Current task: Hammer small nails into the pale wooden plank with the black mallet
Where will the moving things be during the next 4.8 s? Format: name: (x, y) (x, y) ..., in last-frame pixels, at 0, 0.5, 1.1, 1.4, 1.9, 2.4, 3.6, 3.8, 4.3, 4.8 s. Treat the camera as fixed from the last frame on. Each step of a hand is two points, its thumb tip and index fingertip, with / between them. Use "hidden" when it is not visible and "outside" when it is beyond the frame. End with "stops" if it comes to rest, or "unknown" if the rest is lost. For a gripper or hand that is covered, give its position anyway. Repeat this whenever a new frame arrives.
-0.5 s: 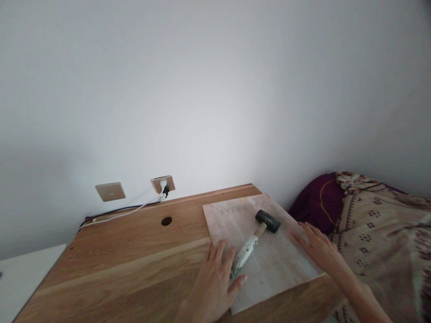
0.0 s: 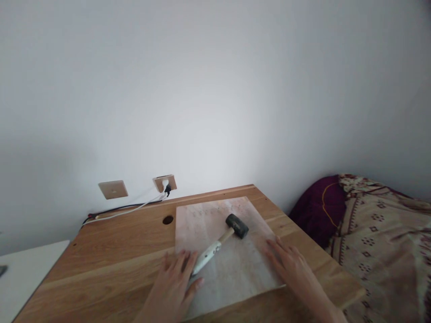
pale wooden plank: (222, 245) (190, 253) (181, 251) stops
left hand: (199, 280)/(199, 256) (156, 243)/(157, 237) (160, 218)/(162, 218) (163, 219)/(165, 215) (161, 218)/(167, 219) (167, 220)/(171, 224) (179, 219)/(179, 216) (176, 219)/(179, 220) (178, 216)/(177, 222) (173, 213)/(171, 219)
right hand: (282, 261)/(264, 252) (225, 218)/(224, 212) (208, 202)/(207, 198) (206, 210)/(207, 204) (205, 208)/(206, 202) (199, 212)/(200, 207) (189, 215)/(190, 213) (187, 216)/(188, 213) (180, 218)/(182, 212) (181, 222)/(183, 215)

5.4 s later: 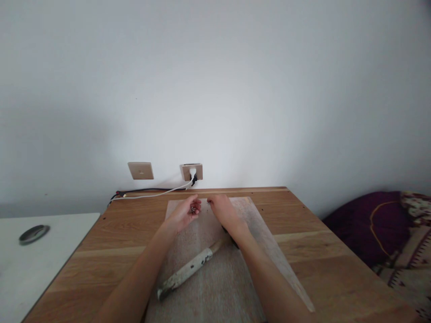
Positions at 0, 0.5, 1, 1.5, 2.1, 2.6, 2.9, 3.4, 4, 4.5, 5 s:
bunch of small nails: (195, 210) (199, 213) (199, 222) (200, 224) (207, 227) stops
left hand: (200, 195)/(199, 203) (207, 198)/(205, 208) (199, 231)/(201, 231) (197, 229)/(203, 233) (205, 232)/(211, 237) (205, 230)/(211, 235) (203, 231)/(210, 236) stops
right hand: (205, 204)/(206, 202) (201, 206)/(194, 202) (213, 190)/(209, 189) (215, 190)/(211, 188) (212, 194)/(209, 190) (211, 196)/(207, 191) stops

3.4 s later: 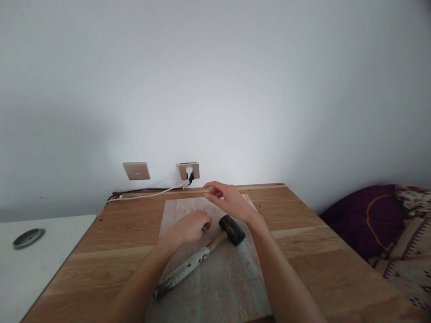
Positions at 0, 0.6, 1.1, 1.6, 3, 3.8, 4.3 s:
left hand: (200, 230)/(207, 234) (200, 230)/(208, 234) (199, 230)/(206, 233) (199, 230)/(206, 233) (200, 230)/(206, 231) (194, 218)/(196, 224) (204, 252)/(203, 250)
right hand: (207, 196)/(202, 190) (206, 196)/(202, 190) (206, 196)/(203, 190) (207, 196)/(203, 190) (207, 197)/(203, 190) (213, 196)/(209, 189) (216, 193)/(212, 186)

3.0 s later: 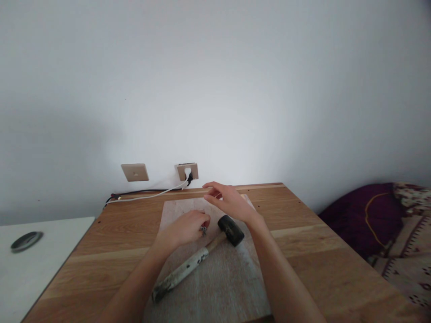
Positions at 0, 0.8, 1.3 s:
left hand: (199, 231)/(204, 232) (192, 219)/(195, 225) (203, 253)/(202, 251)
right hand: (205, 197)/(201, 190) (211, 197)/(207, 190) (215, 193)/(210, 186)

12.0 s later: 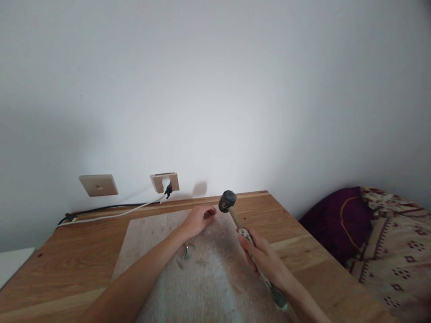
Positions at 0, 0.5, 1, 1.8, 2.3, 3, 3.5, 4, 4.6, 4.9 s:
black mallet with white handle: (244, 236) (243, 244) (241, 244) (242, 243) (243, 245) (245, 244) (243, 246) stops
left hand: (213, 217)/(217, 217) (211, 218)/(217, 218) (212, 218)/(217, 217) (214, 219)/(217, 218) (214, 220)/(218, 219) (215, 220)/(220, 216) (213, 220)/(218, 207) (213, 220)/(219, 209) (193, 242)/(196, 237) (199, 233)/(204, 233)
right hand: (240, 236)/(239, 240) (237, 244)/(234, 241) (235, 242)/(232, 239) (235, 243)/(232, 238) (234, 244)/(237, 246) (236, 242)/(242, 249) (236, 247)/(233, 243) (235, 248)/(230, 240) (236, 245)/(232, 238) (235, 246)/(231, 236)

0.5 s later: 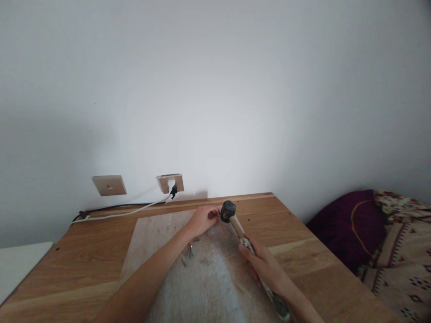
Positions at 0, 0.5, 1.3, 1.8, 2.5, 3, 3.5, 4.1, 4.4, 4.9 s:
left hand: (214, 219)/(220, 219) (215, 219)/(220, 218) (217, 219)/(220, 219) (217, 220)/(221, 220) (218, 221)/(223, 217) (217, 220)/(222, 208) (216, 221)/(222, 210) (197, 241)/(199, 237) (203, 233)/(208, 233) (210, 221)/(213, 221)
right hand: (239, 245)/(237, 242) (237, 243)/(235, 240) (238, 243)/(235, 239) (237, 244)/(240, 247) (239, 243)/(244, 250) (238, 248)/(236, 244) (238, 248)/(233, 241) (238, 246)/(234, 239) (237, 247)/(234, 237) (235, 244)/(234, 245)

